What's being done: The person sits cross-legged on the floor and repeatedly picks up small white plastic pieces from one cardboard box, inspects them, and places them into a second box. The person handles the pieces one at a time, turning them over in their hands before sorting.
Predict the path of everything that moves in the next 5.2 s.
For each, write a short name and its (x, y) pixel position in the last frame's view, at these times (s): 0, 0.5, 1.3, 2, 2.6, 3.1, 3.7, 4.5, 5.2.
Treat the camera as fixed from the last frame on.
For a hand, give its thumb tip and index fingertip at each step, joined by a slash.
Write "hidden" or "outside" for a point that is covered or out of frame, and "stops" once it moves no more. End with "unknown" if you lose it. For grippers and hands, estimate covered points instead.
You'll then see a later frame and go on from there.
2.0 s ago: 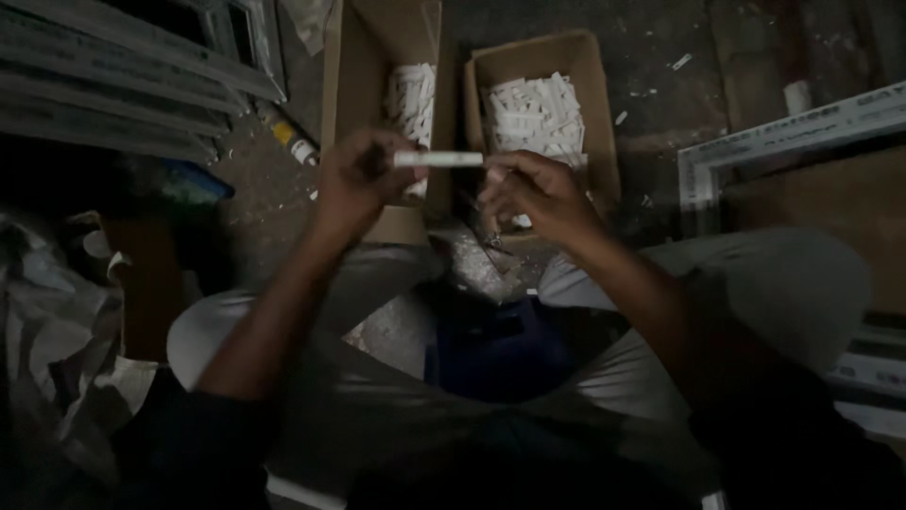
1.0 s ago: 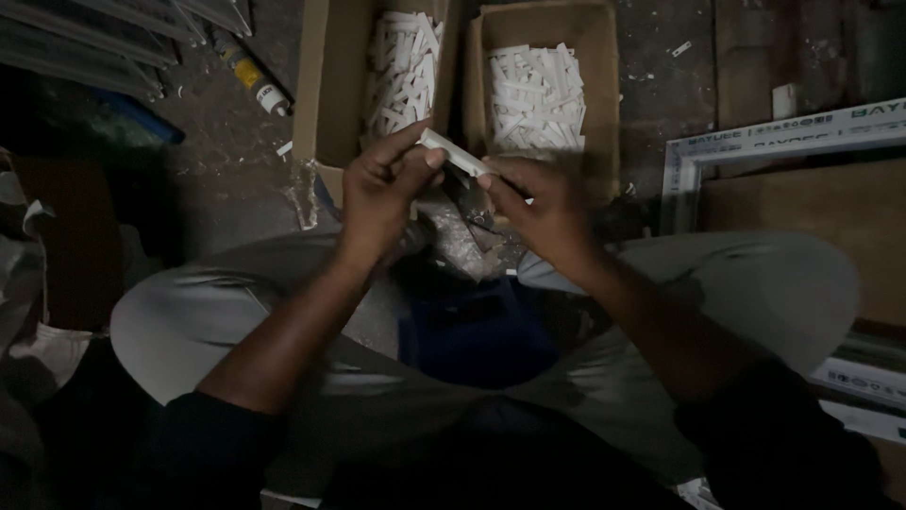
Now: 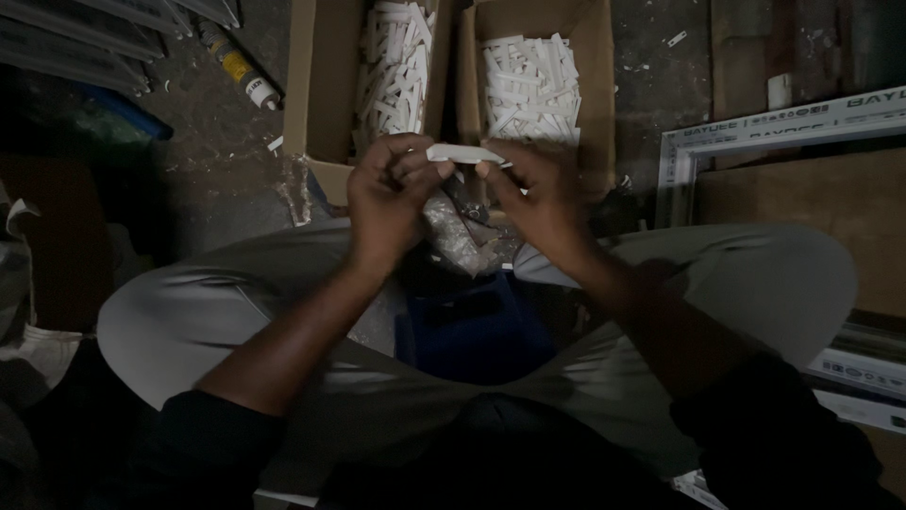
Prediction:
small white plastic piece: (466, 153) (465, 151) (476, 155) (473, 186) hidden hidden hidden hidden hidden
small white plastic piece: hidden hidden hidden hidden hidden hidden (407, 91) (441, 152) (444, 157)
left hand: (443, 167)/(428, 140) (444, 168)/(429, 152) (446, 177)/(444, 156) (446, 191)/(439, 173) (379, 89)/(377, 76) (384, 111)/(388, 103) (365, 104)/(372, 70) (408, 154)/(408, 127) (436, 172)/(413, 122)
right hand: (482, 173)/(485, 145) (484, 167)/(488, 142) (511, 147)/(506, 148) (475, 210)/(470, 176) (531, 192)/(541, 142) (507, 284)/(495, 224) (498, 161)/(495, 129) (482, 174)/(472, 165) (472, 193)/(470, 162)

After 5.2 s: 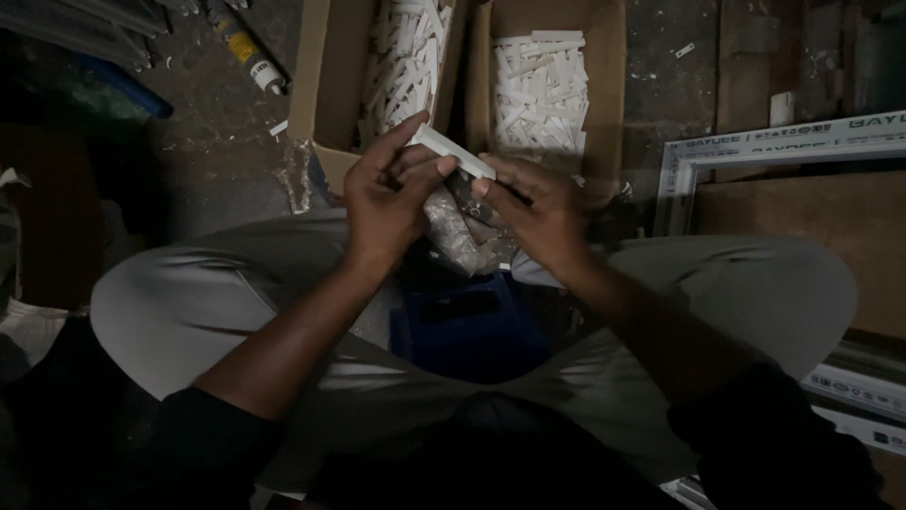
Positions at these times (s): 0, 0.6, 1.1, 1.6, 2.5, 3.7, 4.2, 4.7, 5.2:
small white plastic piece: (454, 152) (455, 154) (454, 150) (455, 154) (457, 175) hidden hidden hidden hidden
small white plastic piece: hidden hidden hidden hidden hidden hidden hidden (428, 98) (481, 138)
left hand: (446, 166)/(425, 114) (446, 170)/(423, 120) (439, 162)/(424, 114) (446, 167)/(421, 125) (449, 178)/(421, 160) (410, 108)/(404, 97) (392, 107)/(388, 101) (391, 157)/(395, 145) (433, 155)/(439, 144)
right hand: (480, 190)/(479, 158) (480, 191)/(481, 162) (496, 165)/(485, 159) (496, 169)/(487, 169) (488, 166)/(483, 139) (502, 287)/(482, 231) (508, 292)/(486, 238) (502, 162)/(500, 122) (518, 138)/(517, 127)

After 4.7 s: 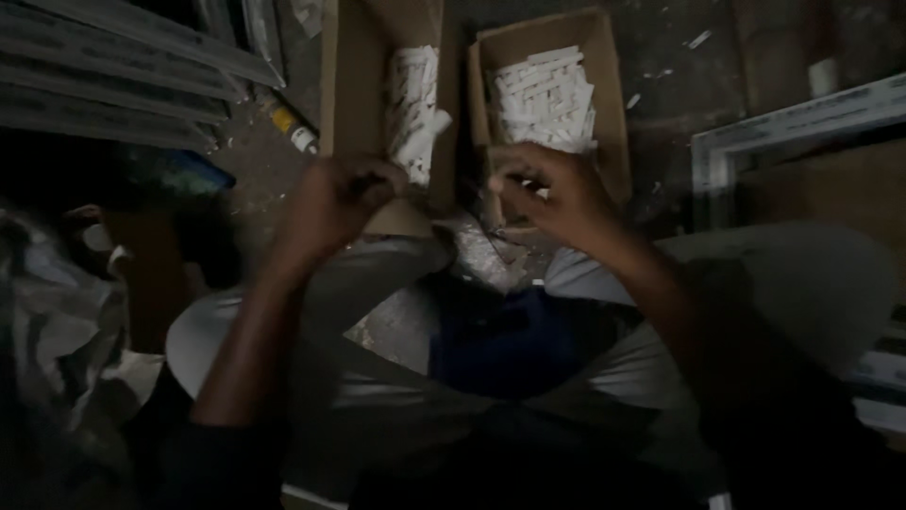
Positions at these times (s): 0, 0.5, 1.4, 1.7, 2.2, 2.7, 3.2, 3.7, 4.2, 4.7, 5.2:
small white plastic piece: (420, 139) (472, 166) (462, 186) (468, 168) (480, 172) (491, 175) (427, 168) (309, 103) (479, 202) hidden hidden
left hand: (394, 195)/(397, 184) (428, 188)/(433, 178) (421, 195)/(420, 192) (429, 197)/(426, 186) (453, 209)/(448, 191) (456, 207)/(454, 195) (382, 160)/(381, 141) (291, 140)/(289, 132) (438, 200)/(440, 188) (383, 159)/(376, 136) (422, 123)/(419, 110)
right hand: (490, 186)/(485, 149) (508, 160)/(508, 151) (503, 186)/(493, 182) (509, 165)/(501, 163) (479, 201)/(464, 210) (478, 209)/(466, 214) (481, 244)/(484, 242) (553, 211)/(554, 217) (509, 199)/(502, 175) (554, 203)/(553, 176) (535, 254)/(508, 218)

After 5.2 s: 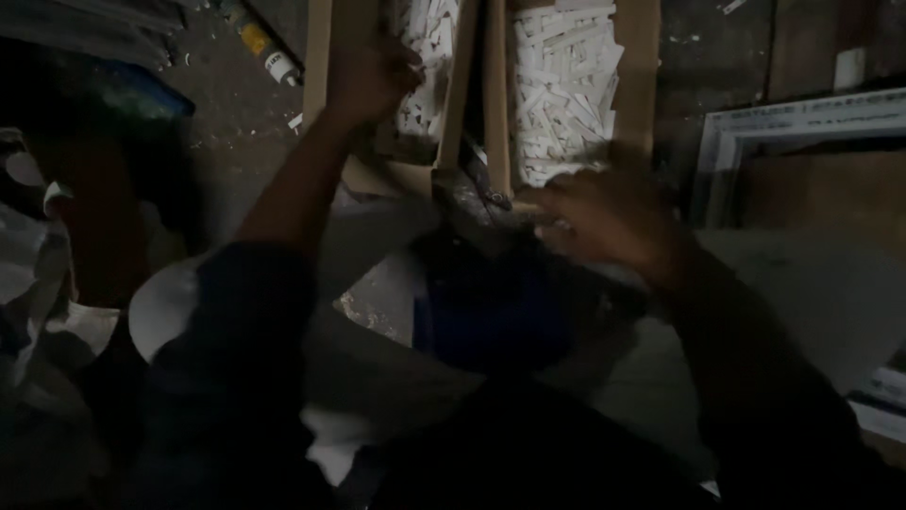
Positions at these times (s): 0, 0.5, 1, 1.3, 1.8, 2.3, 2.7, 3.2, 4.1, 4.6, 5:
small white plastic piece: hidden hidden (412, 65) (491, 108) (514, 142) (478, 203) (436, 174) (450, 161) hidden hidden hidden
left hand: (429, 70)/(425, 53) (427, 101)/(424, 85) (391, 78)/(381, 56) (453, 142)/(453, 135) (479, 181)/(474, 172) (486, 188)/(491, 154) (426, 128)/(428, 116) (428, 136)/(421, 114) (378, 79)/(380, 64) (425, 96)/(421, 88) (425, 99)/(421, 88)
right hand: (546, 238)/(521, 195) (538, 279)/(518, 234) (530, 220)/(526, 180) (531, 159)/(517, 169) (531, 142)/(517, 158) (489, 210)/(488, 202) (521, 179)/(512, 185) (569, 141)/(585, 153) (561, 187)/(551, 153) (531, 236)/(513, 189) (531, 266)/(516, 222)

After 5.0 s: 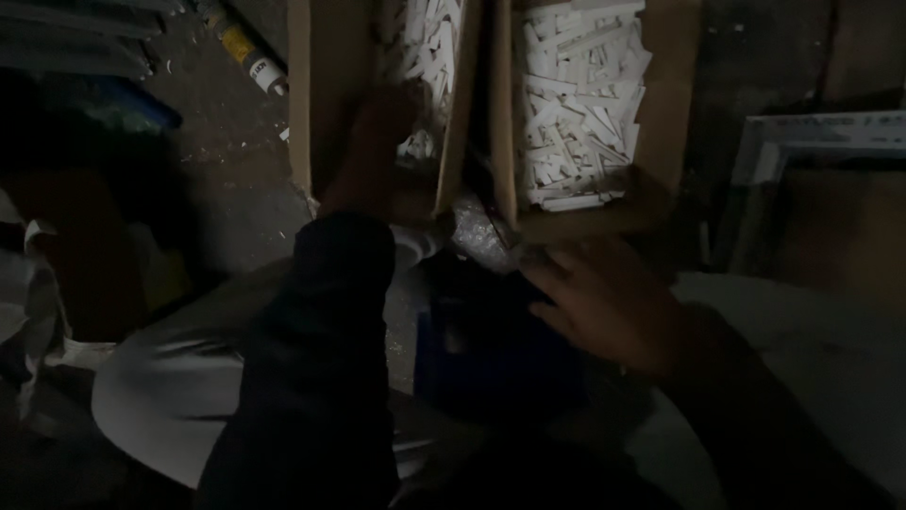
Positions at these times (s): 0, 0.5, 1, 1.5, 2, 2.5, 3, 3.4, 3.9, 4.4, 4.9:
small white plastic piece: hidden (404, 116) (469, 249) (477, 238) (474, 248) (481, 255) (485, 267) (485, 254) (477, 249) (474, 249) (481, 275)
left hand: (424, 112)/(419, 98) (375, 129)/(376, 103) (427, 227)/(434, 208) (498, 317)/(451, 175) (486, 312)/(477, 183) (490, 319)/(491, 201) (495, 326)/(496, 204) (477, 272)/(476, 192) (473, 266)/(475, 226) (469, 256)/(471, 230) (469, 268)/(468, 257)
right hand: (538, 319)/(521, 266) (527, 252)/(527, 214) (494, 275)/(506, 269) (492, 256)/(501, 256) (485, 268)/(487, 269) (508, 228)/(507, 231) (498, 247)/(512, 255) (494, 251)/(508, 252) (487, 266)/(503, 260) (486, 273)/(498, 267) (492, 273)/(501, 266)

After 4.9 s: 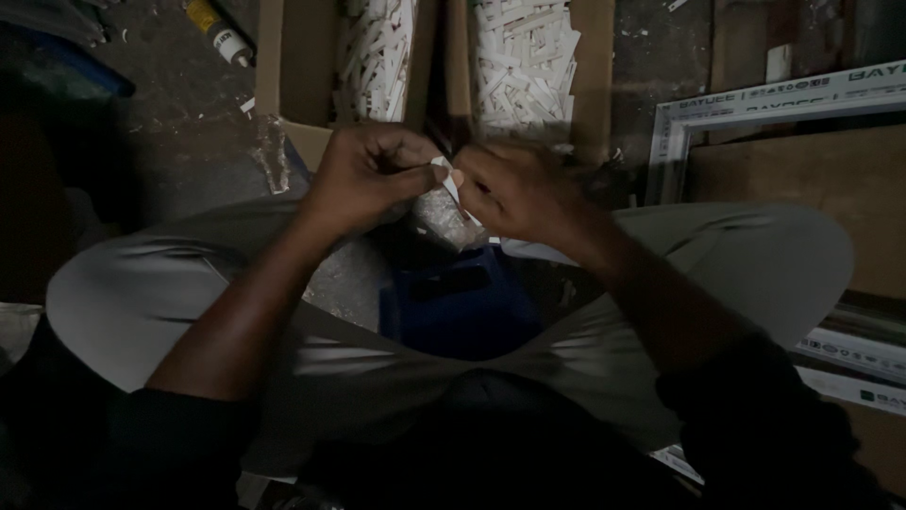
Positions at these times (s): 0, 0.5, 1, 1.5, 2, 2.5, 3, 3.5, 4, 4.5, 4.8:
small white plastic piece: (449, 183) (462, 197) (471, 189) (435, 113) (454, 120) (452, 117) (451, 120) (424, 126) (438, 150) (448, 159) (450, 162)
left hand: (439, 173)/(437, 165) (445, 196)/(454, 146) (443, 175)/(449, 144) (399, 115)/(392, 91) (422, 139)/(415, 116) (418, 134)/(408, 113) (418, 135)/(410, 111) (413, 120)/(404, 84) (429, 138)/(423, 107) (442, 150)/(441, 111) (445, 154)/(446, 117)
right hand: (459, 181)/(467, 178) (466, 169)/(466, 181) (472, 154)/(466, 171) (478, 131)/(469, 108) (492, 122)/(492, 106) (490, 119)/(490, 98) (487, 125)/(491, 113) (499, 173)/(500, 127) (464, 183)/(459, 148) (461, 173)/(455, 157) (464, 156)/(454, 134)

